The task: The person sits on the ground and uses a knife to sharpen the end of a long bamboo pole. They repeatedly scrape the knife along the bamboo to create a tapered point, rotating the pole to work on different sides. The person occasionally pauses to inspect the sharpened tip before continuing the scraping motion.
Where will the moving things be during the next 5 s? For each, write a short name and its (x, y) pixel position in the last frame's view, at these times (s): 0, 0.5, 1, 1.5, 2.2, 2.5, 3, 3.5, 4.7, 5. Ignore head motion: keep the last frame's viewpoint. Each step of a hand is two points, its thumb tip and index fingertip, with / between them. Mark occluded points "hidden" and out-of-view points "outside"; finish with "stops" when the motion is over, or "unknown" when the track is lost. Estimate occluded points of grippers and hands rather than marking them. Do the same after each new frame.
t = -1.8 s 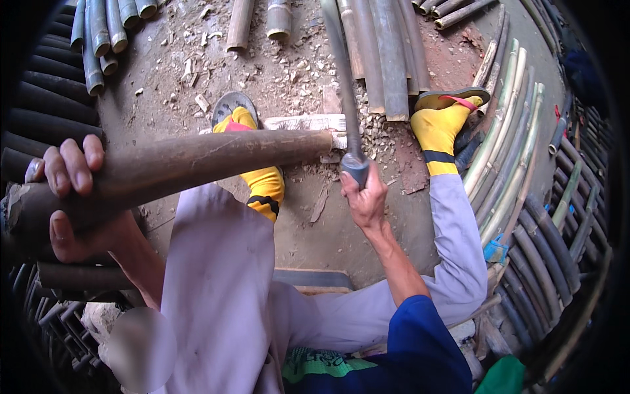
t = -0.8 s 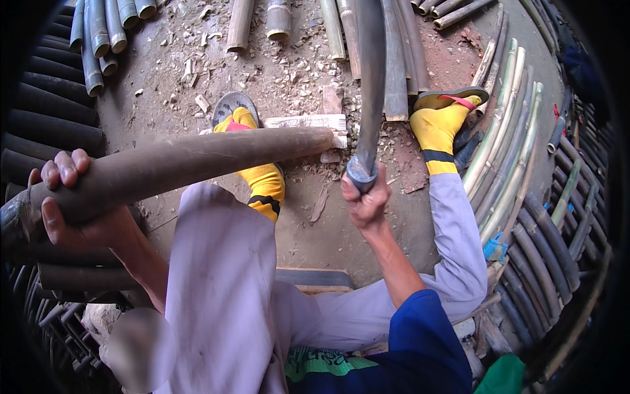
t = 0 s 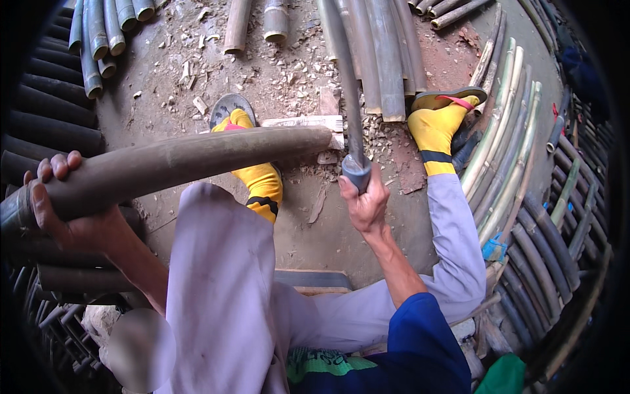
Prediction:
long dark brown bamboo pole: (162, 164) (153, 178) (159, 172) (158, 161) (159, 176) (157, 184) (154, 174) (159, 173) (159, 98) (272, 87)
long knife with dark handle: (351, 98) (357, 97) (327, 114) (329, 113) (365, 96) (341, 101) (359, 95) (357, 100) (397, 136) (394, 73)
left hand: (42, 197)/(36, 174) (36, 205)/(30, 174) (45, 233)/(31, 176) (35, 205)/(34, 165) (43, 240)/(28, 189) (49, 252)/(31, 199) (37, 217)/(34, 196) (40, 242)/(28, 199) (66, 168)/(71, 136) (235, 135)/(237, 118)
right hand: (340, 178)/(351, 167) (335, 177)/(353, 164) (332, 166)/(343, 163) (335, 167)/(345, 165) (337, 175)/(354, 162) (332, 173)/(343, 165) (336, 176)/(350, 163) (339, 173)/(347, 164) (363, 192)/(360, 192) (358, 147)/(366, 143)

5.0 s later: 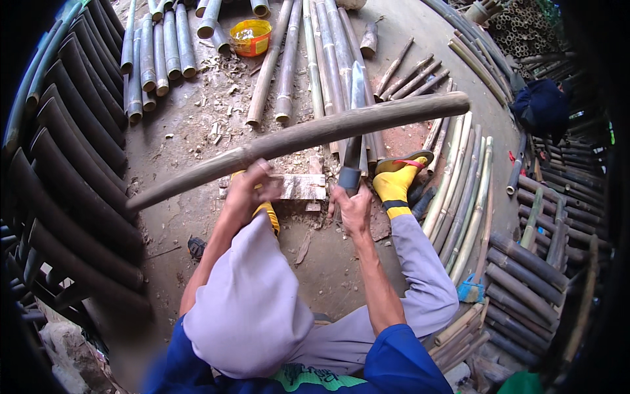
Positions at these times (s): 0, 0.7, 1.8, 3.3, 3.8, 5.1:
long dark brown bamboo pole: (285, 141) hidden (215, 154) (204, 169) stops
long knife with dark handle: (355, 138) (339, 152) (314, 168) (311, 177) (314, 171) (320, 175)
right hand: (333, 187)/(339, 187) (336, 206)/(346, 204) (314, 211)/(325, 214) stops

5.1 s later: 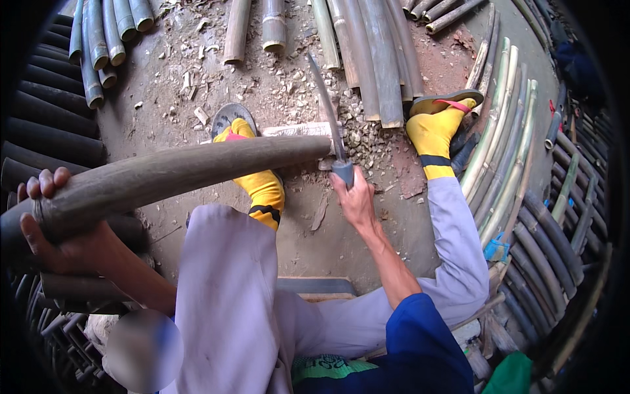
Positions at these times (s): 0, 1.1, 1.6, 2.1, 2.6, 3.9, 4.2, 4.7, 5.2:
long dark brown bamboo pole: (157, 175) (162, 191) (160, 196) (162, 185) (158, 199) hidden hidden hidden hidden
long knife with dark handle: (332, 118) (317, 117) (349, 102) (326, 145) (323, 113) (353, 111) (321, 125) (182, 163) (184, 124)
left hand: (34, 231)/(30, 200) (37, 258)/(34, 227) (43, 279)/(28, 231) (32, 245)/(29, 221) (40, 276)/(30, 245) unknown
right hand: (328, 174)/(339, 172) (322, 173)/(334, 171) (330, 177)/(338, 169) (325, 172)/(337, 168) (326, 168)/(335, 169) (344, 190)/(353, 178) (331, 227)/(345, 200) (271, 268)/(294, 225) (260, 243)/(283, 198)

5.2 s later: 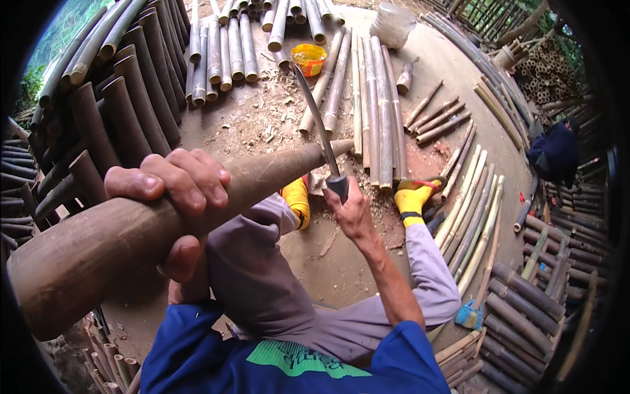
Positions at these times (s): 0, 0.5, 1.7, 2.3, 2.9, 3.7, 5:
long dark brown bamboo pole: (182, 215) (194, 213) (195, 134) (234, 99) (262, 95) (256, 109) (241, 106)
long knife with dark handle: (320, 128) (332, 161) (336, 125) (399, 117) (441, 175) (470, 122) (410, 122)
left hand: (196, 268)/(152, 191) (210, 273)/(153, 186) (134, 169)/(140, 57) (145, 116)/outside (173, 110)/outside (194, 131)/outside (179, 127)/(217, 12)
right hand: (325, 188)/(336, 181) (333, 184)/(346, 172) (343, 188)/(350, 180) (378, 193)/(383, 174) (375, 193)/(381, 174) (421, 193)/(413, 164) (397, 193)/(394, 176)

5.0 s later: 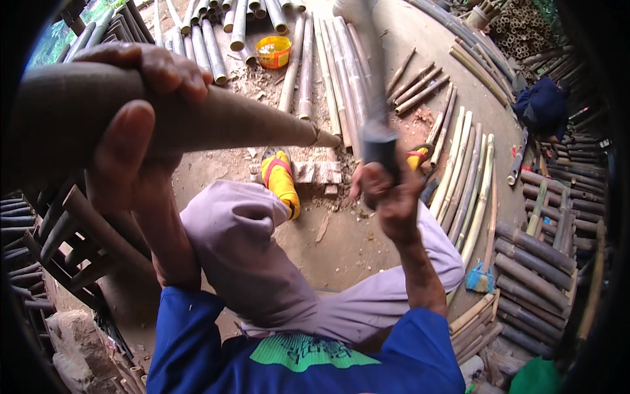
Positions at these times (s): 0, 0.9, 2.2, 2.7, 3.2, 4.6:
long dark brown bamboo pole: (172, 118) (182, 120) (198, 148) (187, 134) hidden (216, 155)
long knife with dark handle: (374, 94) (379, 97) (334, 131) (330, 127) (336, 122) (327, 130)
left hand: (127, 149)/(135, 48) (134, 164)/(138, 55) (161, 228)/(156, 54) (153, 177)/(156, 50) unknown
right hand: (370, 168)/(369, 151) (374, 175)/(368, 161) (336, 182)/(355, 165) (337, 180)/(351, 169) (341, 183)/(351, 176) (340, 186)/(350, 182)

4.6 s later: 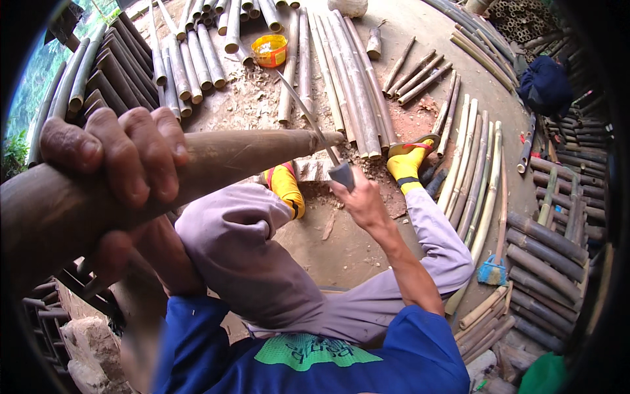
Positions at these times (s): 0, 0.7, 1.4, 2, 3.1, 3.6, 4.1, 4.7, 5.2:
long dark brown bamboo pole: (172, 177) (180, 196) (154, 181) (145, 175) (169, 168) (195, 181) (186, 186) (189, 185) (192, 190)
long knife with dark handle: (315, 128) (333, 153) (352, 89) (338, 159) (340, 141) (313, 118) (331, 107) (417, 104) (327, 157)
left hand: (134, 290)/(87, 158) (141, 309)/(60, 166) (119, 240)/(70, 130) (116, 214)/(78, 118) (108, 261)/(57, 153) (139, 303)/(69, 211) (144, 296)/(64, 187) (149, 297)/(77, 189) (156, 297)/(67, 173)
right hand: (333, 183)/(344, 179) (320, 178)/(336, 167) (335, 176)/(346, 153) (326, 177)/(342, 160) (344, 180)/(351, 174) (327, 180)/(337, 173) (338, 183)/(346, 169) (337, 180)/(349, 154) (331, 178)/(344, 163)

